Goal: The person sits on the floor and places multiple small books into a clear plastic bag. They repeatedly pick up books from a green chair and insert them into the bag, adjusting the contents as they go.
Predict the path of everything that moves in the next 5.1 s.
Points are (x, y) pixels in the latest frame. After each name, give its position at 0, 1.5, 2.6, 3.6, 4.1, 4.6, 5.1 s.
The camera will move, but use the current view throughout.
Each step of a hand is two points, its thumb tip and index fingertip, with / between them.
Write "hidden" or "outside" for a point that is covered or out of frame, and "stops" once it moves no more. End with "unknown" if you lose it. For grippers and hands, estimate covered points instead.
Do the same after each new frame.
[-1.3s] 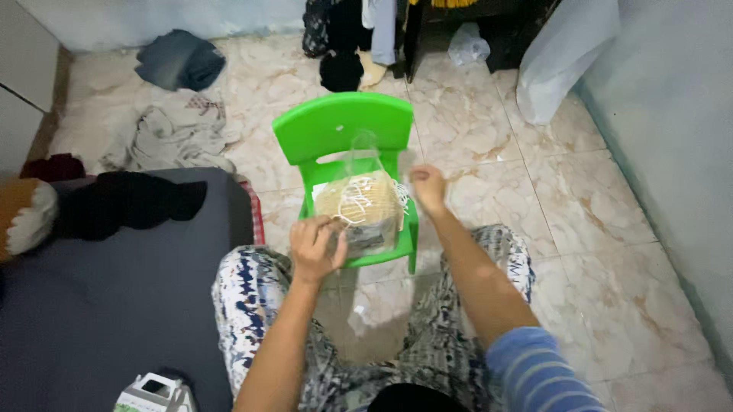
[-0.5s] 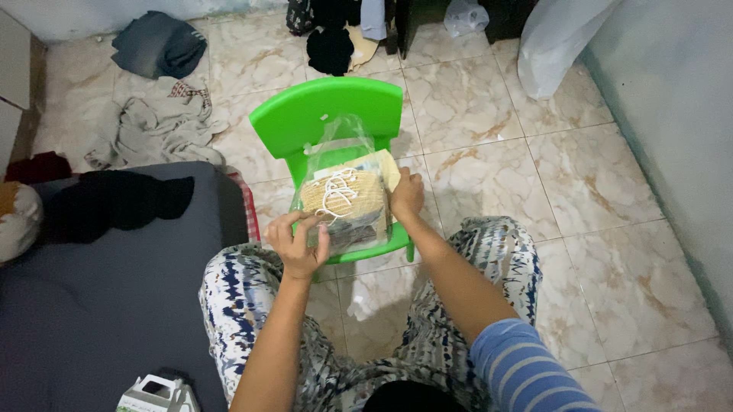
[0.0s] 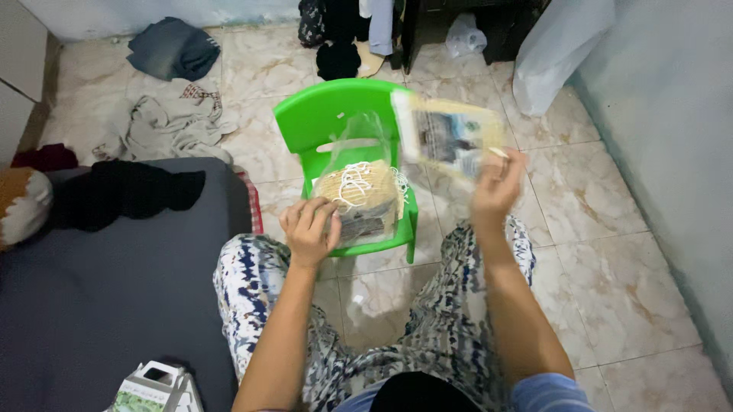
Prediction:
clear plastic bag of paper gift bags: (357, 197) (360, 223) (357, 235) (358, 234) (355, 213) stops
flat yellow printed gift bag: (449, 138) (371, 150) (351, 155) (361, 173) (360, 213) stops
right hand: (492, 160)/(499, 153) (408, 102)/(407, 99) (354, 107)/(344, 96) (368, 135)/(367, 127) (363, 198)/(355, 189) (364, 206)/(356, 196) (365, 208)/(361, 205)

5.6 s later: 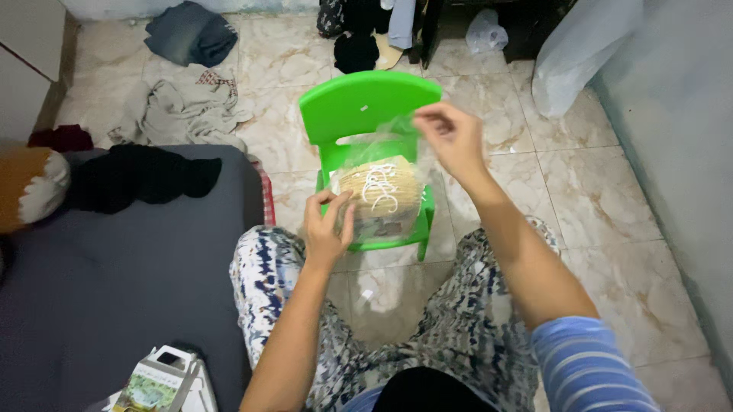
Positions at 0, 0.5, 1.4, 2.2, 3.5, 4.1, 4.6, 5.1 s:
clear plastic bag of paper gift bags: (379, 197) (375, 189) (376, 189) (381, 213) (379, 215) (380, 221) (379, 227) (376, 206)
flat yellow printed gift bag: hidden (403, 186) (434, 157) (421, 133) (401, 130) (384, 140) (379, 160) (379, 207)
left hand: (350, 208)/(346, 193) (351, 205)/(348, 196) (351, 201)/(353, 191) (355, 212)/(358, 201) (334, 203)/(337, 189) (340, 203)/(338, 192) stops
right hand: (416, 128)/(416, 121) (414, 185)/(418, 177) (469, 163)/(475, 153) (482, 112)/(489, 96) (437, 94)/(436, 85) (401, 96)/(390, 78) (388, 122)/(376, 113) (389, 193)/(391, 182)

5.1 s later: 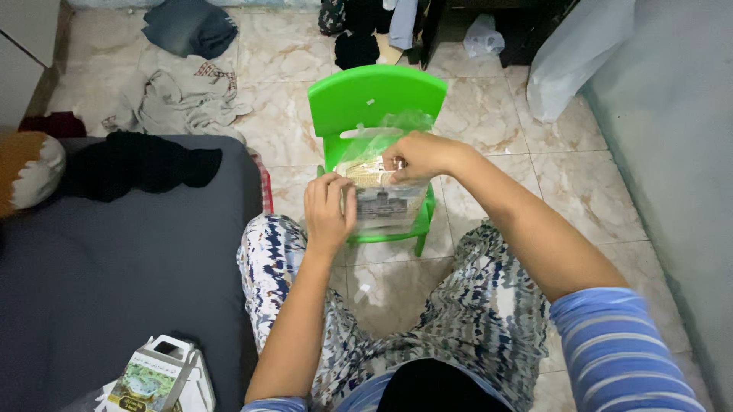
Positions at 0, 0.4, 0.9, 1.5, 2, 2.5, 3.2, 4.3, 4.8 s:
clear plastic bag of paper gift bags: (384, 195) (382, 190) (383, 191) (388, 177) (386, 176) (386, 177) (388, 184) (392, 212) (389, 212)
flat yellow printed gift bag: hidden hidden hidden hidden (398, 164) (404, 168) (463, 142) (396, 133) (408, 131)
left hand: (352, 189)/(348, 181) (360, 196)/(355, 185) (360, 196)/(357, 187) (358, 202)/(360, 188) (357, 202)/(361, 196) (354, 200)/(359, 193) (359, 196)/(361, 188) (357, 208)/(365, 193) (356, 200)/(358, 185)
right hand: (395, 184)/(397, 172) (402, 191)/(398, 191) (396, 190)/(394, 191) (445, 138)/(450, 137) (411, 182)/(419, 168) (407, 186)/(421, 169) (500, 153)/(505, 142) (438, 113)/(428, 92) (446, 103)/(431, 83)

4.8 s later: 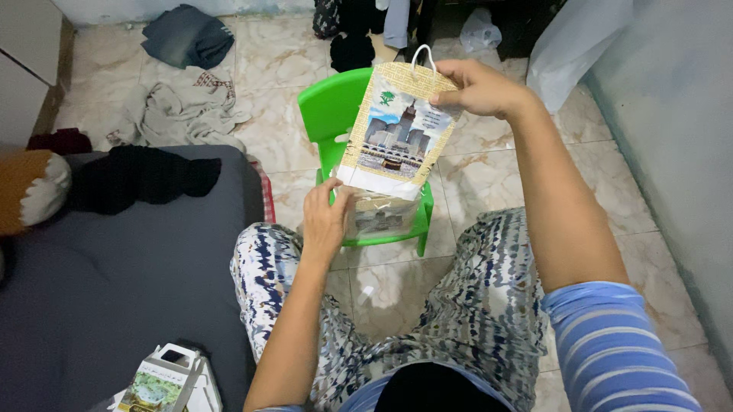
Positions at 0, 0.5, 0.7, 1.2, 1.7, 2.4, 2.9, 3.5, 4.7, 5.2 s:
flat yellow printed gift bag: (395, 133) (393, 134) (393, 129) (393, 138) (372, 159) (376, 158) (370, 176) (380, 185) (382, 176) (388, 165)
right hand: (430, 103)/(416, 83) (422, 101)/(407, 83) (417, 96)/(403, 78) (418, 102)/(403, 87) (385, 128)/(371, 112) (394, 128)/(384, 111) (391, 147)/(372, 135) (398, 160)/(380, 150) (384, 149)/(361, 144) (403, 137)/(377, 129)

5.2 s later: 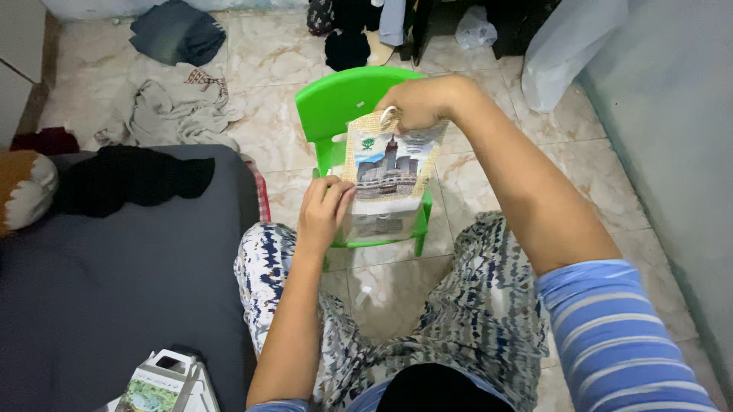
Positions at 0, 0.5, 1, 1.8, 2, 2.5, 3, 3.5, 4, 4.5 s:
clear plastic bag of paper gift bags: (379, 221) (380, 209) (381, 220) (376, 215) (380, 217) (377, 205) (377, 199) (379, 198) (380, 184) (378, 182)
flat yellow printed gift bag: (389, 164) (383, 178) (397, 150) (396, 152) (401, 153) (381, 194) (382, 205) (383, 206) hidden hidden
left hand: (353, 192)/(349, 185) (349, 199)/(348, 178) (353, 207)/(353, 174) (339, 187)/(343, 178) (340, 185)/(344, 175) (344, 181)/(341, 174) (351, 190)/(343, 181) (353, 198)/(344, 185) (367, 208)/(359, 195) (361, 208)/(364, 199)
right hand: (404, 135)/(378, 127) (389, 167)/(366, 149) (402, 128)/(389, 118) (406, 132)/(392, 122) (409, 133)/(393, 123) (385, 182)/(373, 172) (385, 196)/(381, 187) (394, 198)/(394, 195) (438, 146)/(435, 138) (404, 180)/(410, 172)

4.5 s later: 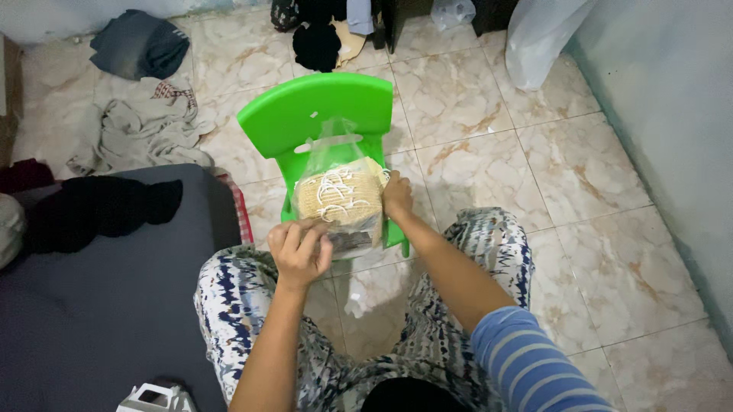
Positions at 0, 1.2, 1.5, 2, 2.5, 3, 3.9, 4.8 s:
clear plastic bag of paper gift bags: (339, 206) (339, 218) (340, 223) (353, 245) (351, 252) (351, 256) (331, 270) (324, 204)
flat yellow printed gift bag: (371, 175) (394, 158) (453, 121) (359, 177) (375, 180) (370, 187) (367, 179) (411, 163)
left hand: (324, 236)/(325, 227) (325, 242)/(328, 231) (326, 250)/(337, 238) (337, 265)/(343, 258) (318, 255)/(327, 239) (304, 250)/(314, 241) (306, 225)/(317, 220) (363, 161)/(376, 151)
right hand: (386, 186)/(392, 176) (424, 173)/(429, 158) (499, 154)/(512, 134) (410, 151)/(397, 125) (416, 153)/(400, 132) (401, 150)/(384, 134) (398, 147)/(383, 136) (446, 160)/(445, 146)

